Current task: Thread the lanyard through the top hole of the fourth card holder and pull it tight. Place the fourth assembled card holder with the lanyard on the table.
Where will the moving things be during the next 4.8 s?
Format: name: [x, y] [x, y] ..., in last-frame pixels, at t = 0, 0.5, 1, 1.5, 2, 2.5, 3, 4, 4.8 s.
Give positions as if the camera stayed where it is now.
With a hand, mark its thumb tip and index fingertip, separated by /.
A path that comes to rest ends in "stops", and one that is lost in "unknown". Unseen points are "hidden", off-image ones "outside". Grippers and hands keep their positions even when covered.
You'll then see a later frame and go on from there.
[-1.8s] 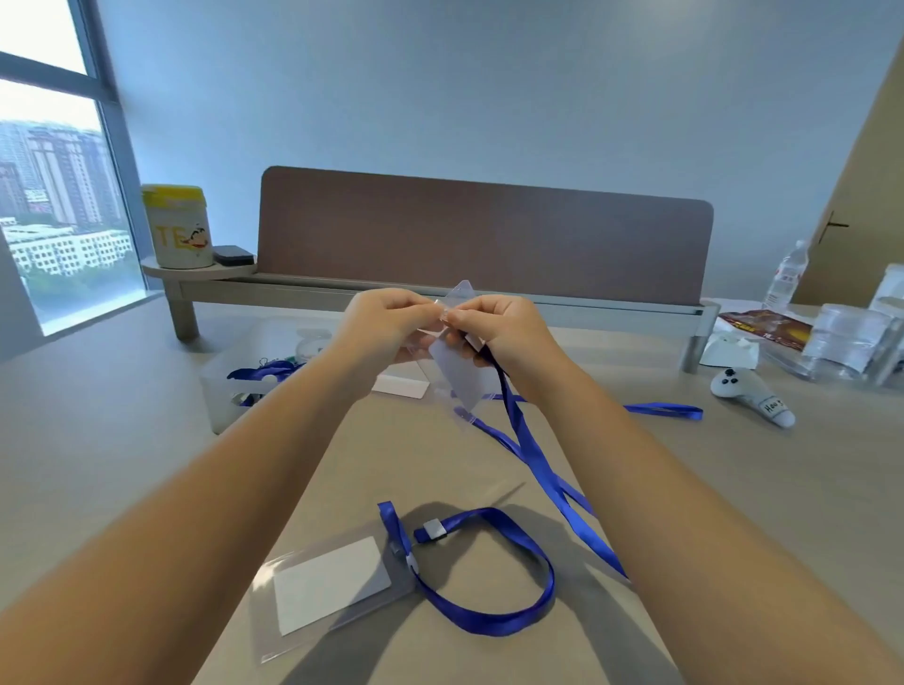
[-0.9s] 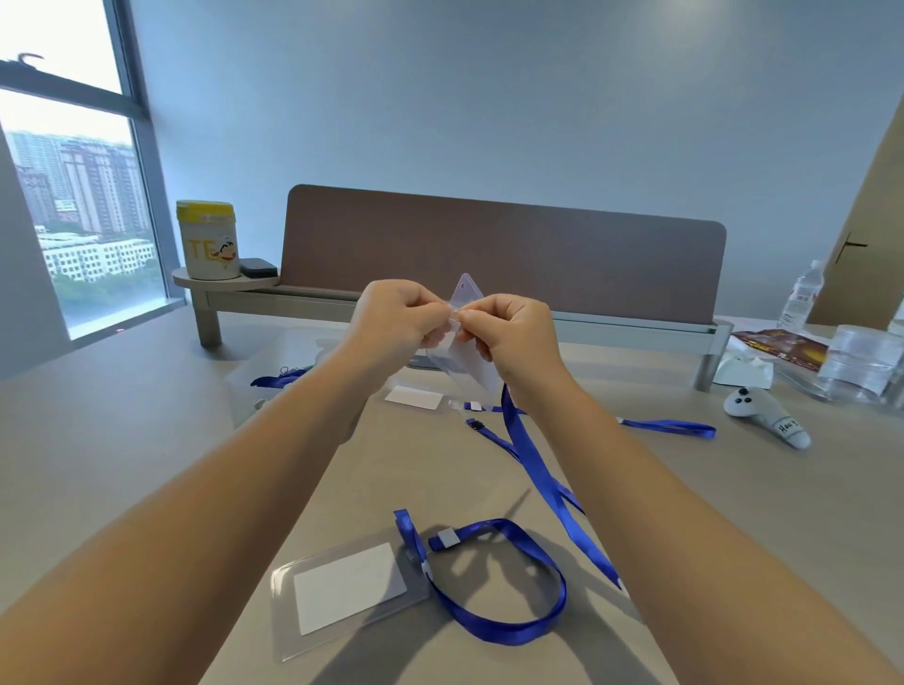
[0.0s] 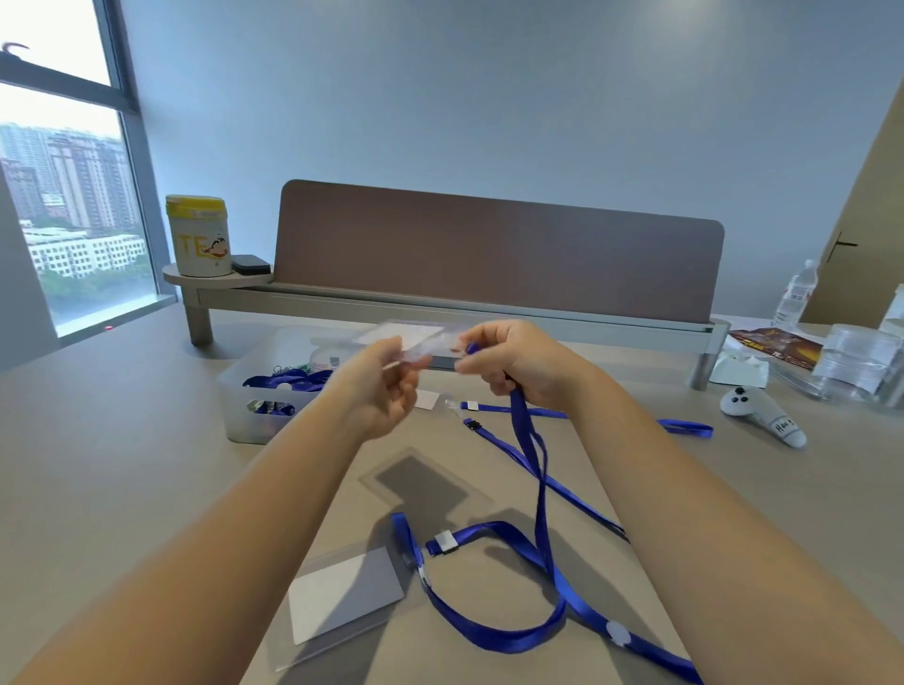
clear card holder with white card: [403, 340] [392, 327] [423, 310] [384, 327] [392, 379] [401, 416] [405, 416] [402, 427] [402, 427]
blue lanyard with white clip: [544, 530] [517, 481] [502, 482] [532, 357] [576, 385] [581, 435] stops
blue lanyard with black-backed clip: [596, 517] [596, 517] [596, 517] [596, 517] [596, 517] [596, 517] [514, 427] [511, 478] [671, 524]
left hand: [406, 337]/[428, 358] [413, 335]/[421, 346] [450, 312]/[454, 327] [416, 335]/[423, 344] [415, 386]/[423, 393] [421, 415]/[427, 422] [426, 424]/[428, 426] [415, 521]/[396, 493] [471, 447]/[465, 431]
right hand: [455, 369]/[452, 360] [554, 381]/[558, 398] [490, 358]/[434, 395] [540, 345]/[531, 345] [645, 379]/[624, 380] [638, 430]/[621, 447] [507, 454]/[511, 459] [502, 493]/[503, 474] [544, 460]/[540, 454]

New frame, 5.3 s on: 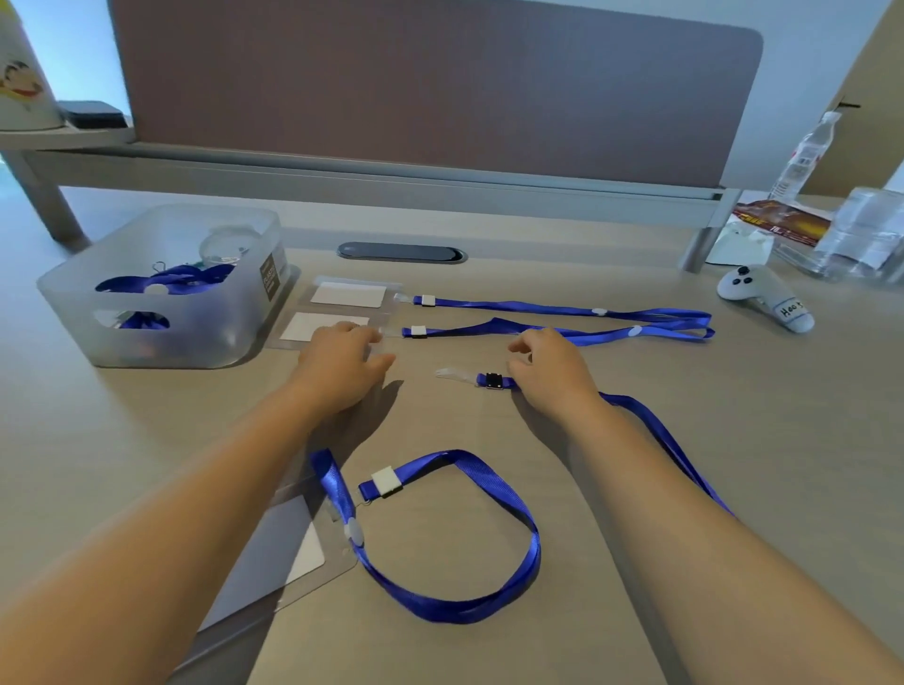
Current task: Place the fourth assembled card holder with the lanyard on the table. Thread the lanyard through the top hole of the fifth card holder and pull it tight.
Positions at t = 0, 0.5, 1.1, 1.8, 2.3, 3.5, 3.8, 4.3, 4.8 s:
clear card holder with white card: [268, 559] [259, 547] [243, 402] [312, 338] [328, 398] [333, 414] [333, 409] [280, 298] [212, 330]
blue lanyard with white clip: [508, 593] [481, 593] [460, 613] outside outside outside outside outside [290, 530]
left hand: [393, 349]/[377, 325] [301, 541]/[293, 460] [255, 353]/[283, 338] [344, 345]/[347, 318] [322, 343]/[312, 330] [300, 286]/[325, 298] [301, 290]/[327, 287] [259, 275]/[281, 270] [189, 331]/[205, 306]
right hand: [512, 350]/[508, 337] [384, 491]/[378, 452] [364, 394]/[368, 372] [344, 331]/[334, 374] [340, 321]/[313, 349] [316, 309]/[316, 339] [323, 294]/[295, 328] [343, 316]/[331, 346] [354, 303]/[348, 259]

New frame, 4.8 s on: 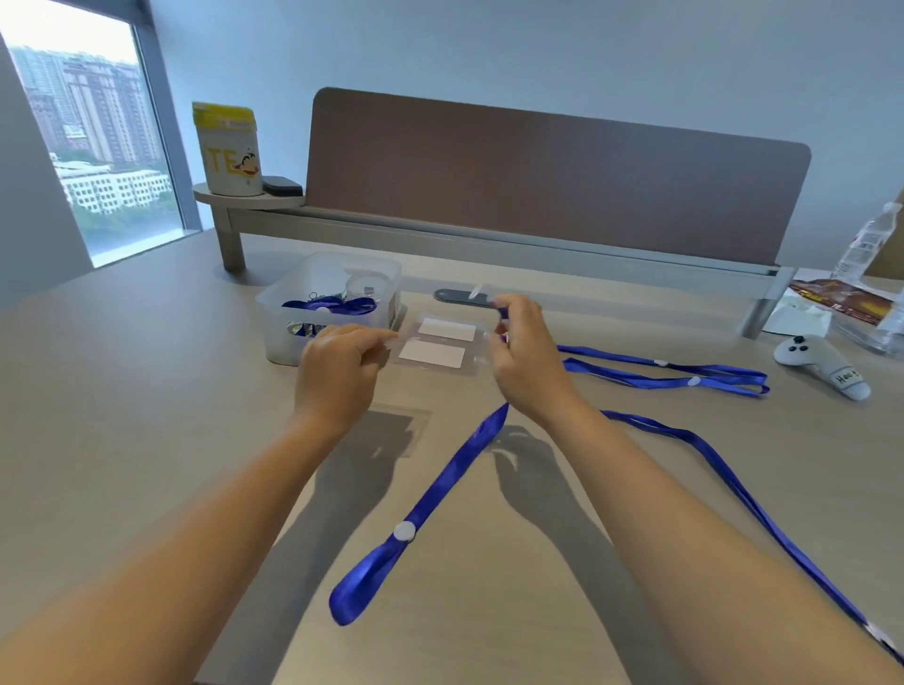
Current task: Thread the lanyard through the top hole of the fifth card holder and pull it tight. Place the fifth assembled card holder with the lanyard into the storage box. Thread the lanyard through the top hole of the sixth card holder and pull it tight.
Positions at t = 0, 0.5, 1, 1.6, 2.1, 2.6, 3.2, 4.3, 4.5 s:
clear card holder with white card: [390, 338] [370, 377] [290, 336] [238, 296] [231, 296] [255, 294] [459, 369] [468, 378] [473, 380]
blue lanyard with white clip: [459, 463] [425, 496] [383, 353] [311, 226] [334, 220] [309, 269] [349, 283] stops
blue lanyard with black-backed clip: [734, 484] [734, 484] [734, 484] hidden hidden hidden [722, 468] [618, 480] [622, 492]
left hand: [379, 336]/[387, 322] [357, 369]/[370, 358] [269, 321]/[279, 311] [218, 273]/[230, 265] [212, 268]/[226, 262] [233, 273]/[247, 265] [447, 365]/[463, 350] [456, 325]/[455, 310] [464, 328]/[462, 310]
right hand: [490, 328]/[484, 298] [438, 470]/[434, 452] [411, 348]/[422, 357] [358, 231]/[353, 239] [381, 228]/[383, 231] [351, 277]/[352, 269] [577, 397]/[571, 379] [510, 333]/[506, 351] [509, 336]/[512, 355]

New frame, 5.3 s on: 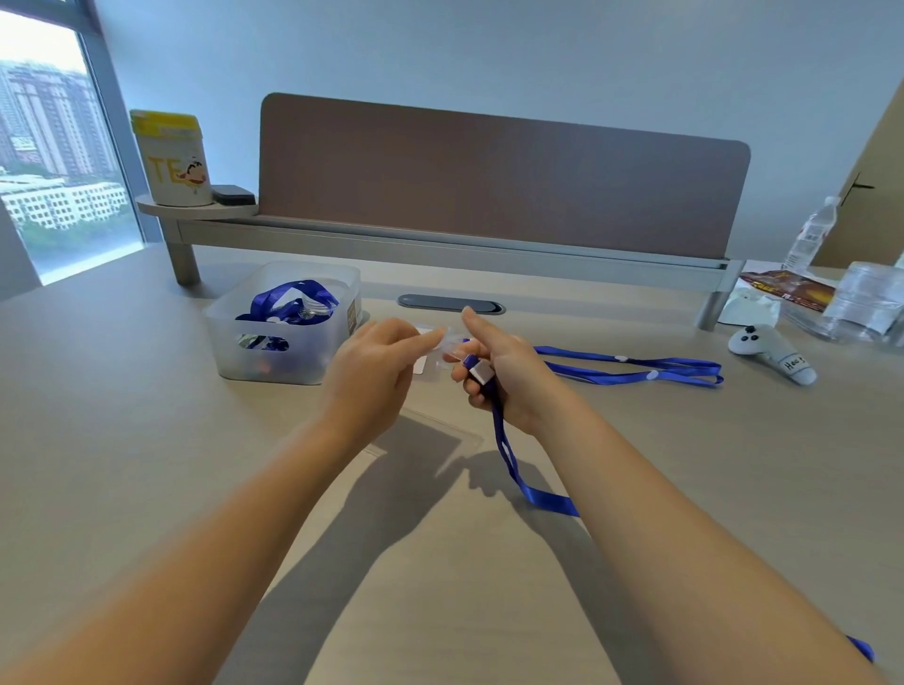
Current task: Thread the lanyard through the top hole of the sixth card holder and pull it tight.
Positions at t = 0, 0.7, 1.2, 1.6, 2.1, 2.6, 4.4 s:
clear card holder with white card: [428, 350] [421, 355] [444, 389] [450, 384] [442, 357] [387, 309] [392, 402]
blue lanyard with black-backed clip: [548, 500] [547, 486] [539, 464] [529, 459] [542, 471] [572, 465] [611, 420]
left hand: [410, 356]/[432, 335] [436, 349]/[442, 317] [438, 333]/[441, 339] [437, 327]/[439, 331] [415, 316]/[428, 390] [408, 321]/[410, 327] [400, 398]/[390, 401]
right hand: [454, 311]/[440, 360] [447, 341]/[439, 356] [438, 343]/[427, 357] [434, 336]/[431, 356] [446, 319]/[441, 332] [495, 366]/[494, 347] [661, 392]/[655, 393]

